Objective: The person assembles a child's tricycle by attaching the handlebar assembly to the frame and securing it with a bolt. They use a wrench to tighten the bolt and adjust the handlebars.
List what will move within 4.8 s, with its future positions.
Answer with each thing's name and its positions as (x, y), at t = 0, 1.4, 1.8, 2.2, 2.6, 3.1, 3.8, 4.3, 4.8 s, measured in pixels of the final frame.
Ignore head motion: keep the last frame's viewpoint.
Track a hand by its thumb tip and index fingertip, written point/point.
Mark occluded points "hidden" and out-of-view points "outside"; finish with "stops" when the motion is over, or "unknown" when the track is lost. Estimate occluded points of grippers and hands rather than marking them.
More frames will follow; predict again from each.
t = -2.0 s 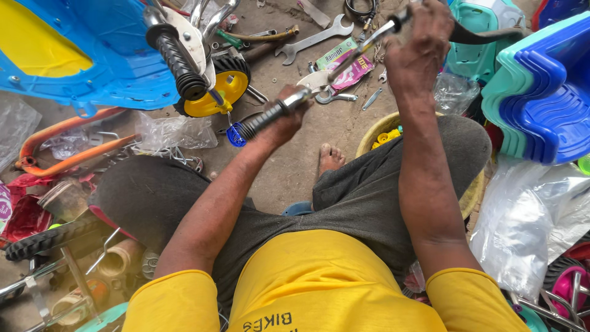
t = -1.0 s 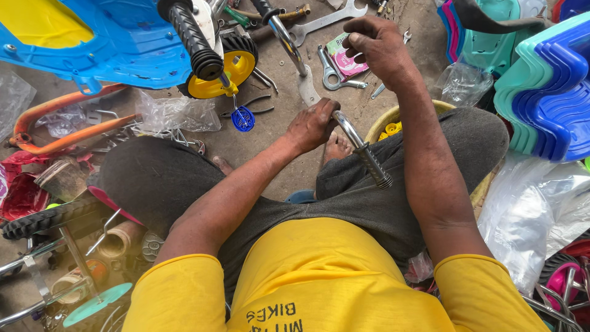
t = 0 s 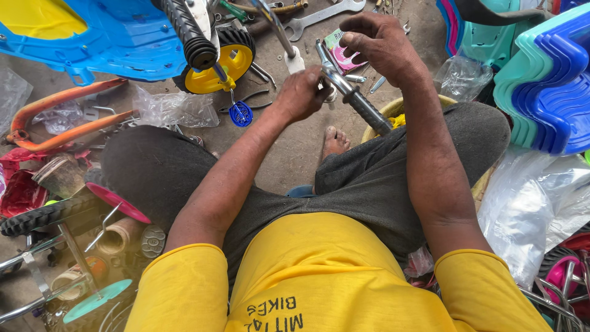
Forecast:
chrome handlebar with black grips and white brackets: (302, 72) (290, 78) (276, 77) (280, 78) (279, 87) (278, 89) (267, 108) (273, 113) (272, 117)
left hand: (327, 87)/(324, 84) (298, 114)/(302, 107) (289, 111)/(292, 103) (290, 115)/(292, 104) (262, 107)/(265, 98) (275, 94)/(273, 94) (285, 100)/(275, 97) (281, 114)/(268, 106) (271, 104)/(253, 96)
right hand: (346, 37)/(344, 26) (293, 18)/(292, 17) (290, 12)/(293, 13) (296, 11)/(298, 13) (295, 13)/(298, 15) (289, 20)/(288, 26) (271, 40)/(271, 42) (273, 47)/(273, 55) (305, 20)/(303, 40)

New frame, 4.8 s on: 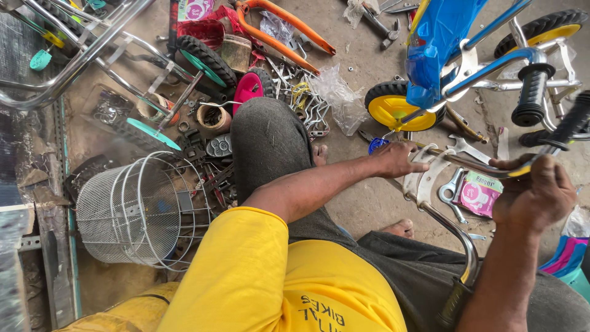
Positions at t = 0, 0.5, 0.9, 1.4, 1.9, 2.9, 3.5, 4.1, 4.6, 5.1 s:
chrome handlebar with black grips and white brackets: (424, 177) (406, 178) (438, 186) (479, 179) (448, 185) (443, 190) (451, 206) (474, 198) (515, 219) (531, 164)
left hand: (428, 169)/(413, 151) (431, 148)/(415, 153) (453, 158)/(435, 167) (444, 172)/(437, 169) (430, 169)/(423, 165) (447, 169)/(447, 162) (487, 204)/(496, 187) (476, 153)/(483, 137) (472, 122)/(479, 113) (445, 143)/(441, 134)
right hand: (549, 160)/(529, 167) (562, 178)/(543, 173) (549, 159)/(546, 157) (515, 206)/(515, 200) (443, 235)/(442, 226) (484, 224)/(484, 214) (481, 203)/(501, 187) (494, 193)/(495, 195) (568, 206)/(570, 211) outside

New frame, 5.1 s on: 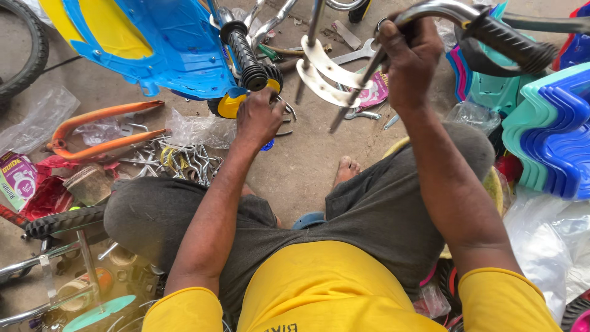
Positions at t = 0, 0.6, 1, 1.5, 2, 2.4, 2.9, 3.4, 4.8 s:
chrome handlebar with black grips and white brackets: (330, 76) (288, 67) (273, 74) (267, 83) (264, 82) (265, 82) (267, 82) (287, 77) (304, 101)
left hand: (283, 103)/(275, 98) (283, 127)/(274, 118) (282, 129)/(272, 123) (278, 130)/(265, 133) (276, 134)/(266, 132) (277, 135)/(267, 131) (277, 134)/(269, 127) (280, 135)/(273, 126) (298, 140)/(292, 131)
right hand: (384, 25)/(388, 25) (316, 10)/(326, 14) (277, 31)/(277, 38) (265, 38)/(266, 43) (264, 40)/(266, 42) (265, 40)/(268, 44) (270, 36)/(276, 49) (306, 36)/(312, 41) (310, 90)/(319, 82)

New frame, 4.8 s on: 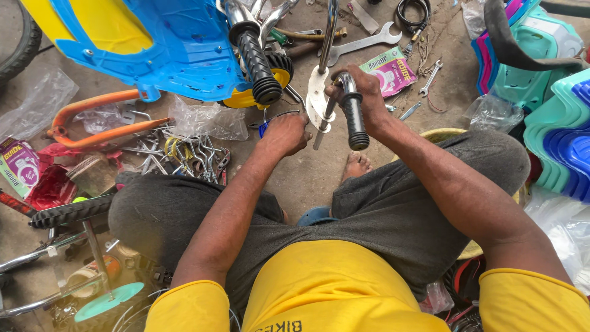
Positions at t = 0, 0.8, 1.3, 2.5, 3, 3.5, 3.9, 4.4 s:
right hand: (326, 87)/(335, 78) (333, 94)/(341, 82) (329, 95)/(337, 82) (330, 96)/(337, 81) (328, 98)/(337, 84) (325, 98)/(338, 87) (328, 95)/(336, 84) (341, 95)/(340, 82)

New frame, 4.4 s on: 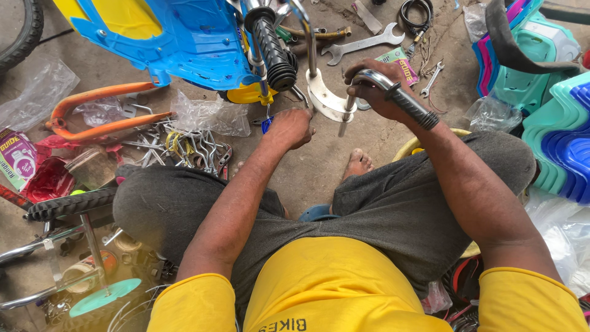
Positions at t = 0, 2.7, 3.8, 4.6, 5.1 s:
chrome handlebar with black grips and white brackets: (327, 98) outside outside outside outside
left hand: (313, 132)/(305, 121) outside/(583, 303) outside outside outside
right hand: (348, 90)/(348, 77) outside outside outside outside

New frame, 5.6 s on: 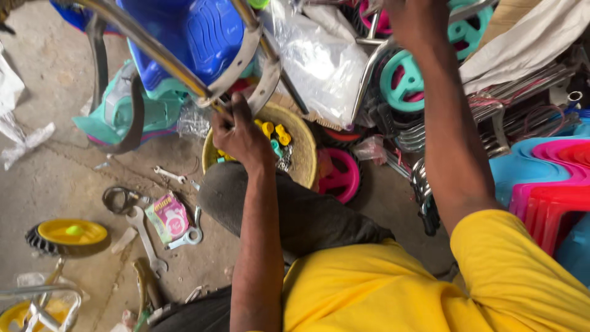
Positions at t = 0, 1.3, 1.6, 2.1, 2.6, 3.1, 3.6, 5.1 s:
chrome handlebar with black grips and white brackets: (244, 76) (254, 90) (335, 52) outside (537, 0) (525, 60) (513, 30) (499, 34)
chrome tubular tricycle frame: hidden (343, 54) (333, 35) (333, 35) (346, 51) (364, 73) (348, 68) (349, 69)
left hand: (236, 99)/(243, 114) (242, 113)/(247, 121) (323, 74)/(322, 89) outside (422, 32)/(418, 14) (439, 62)/(436, 42) (438, 61)/(432, 41) (447, 61)/(430, 39)

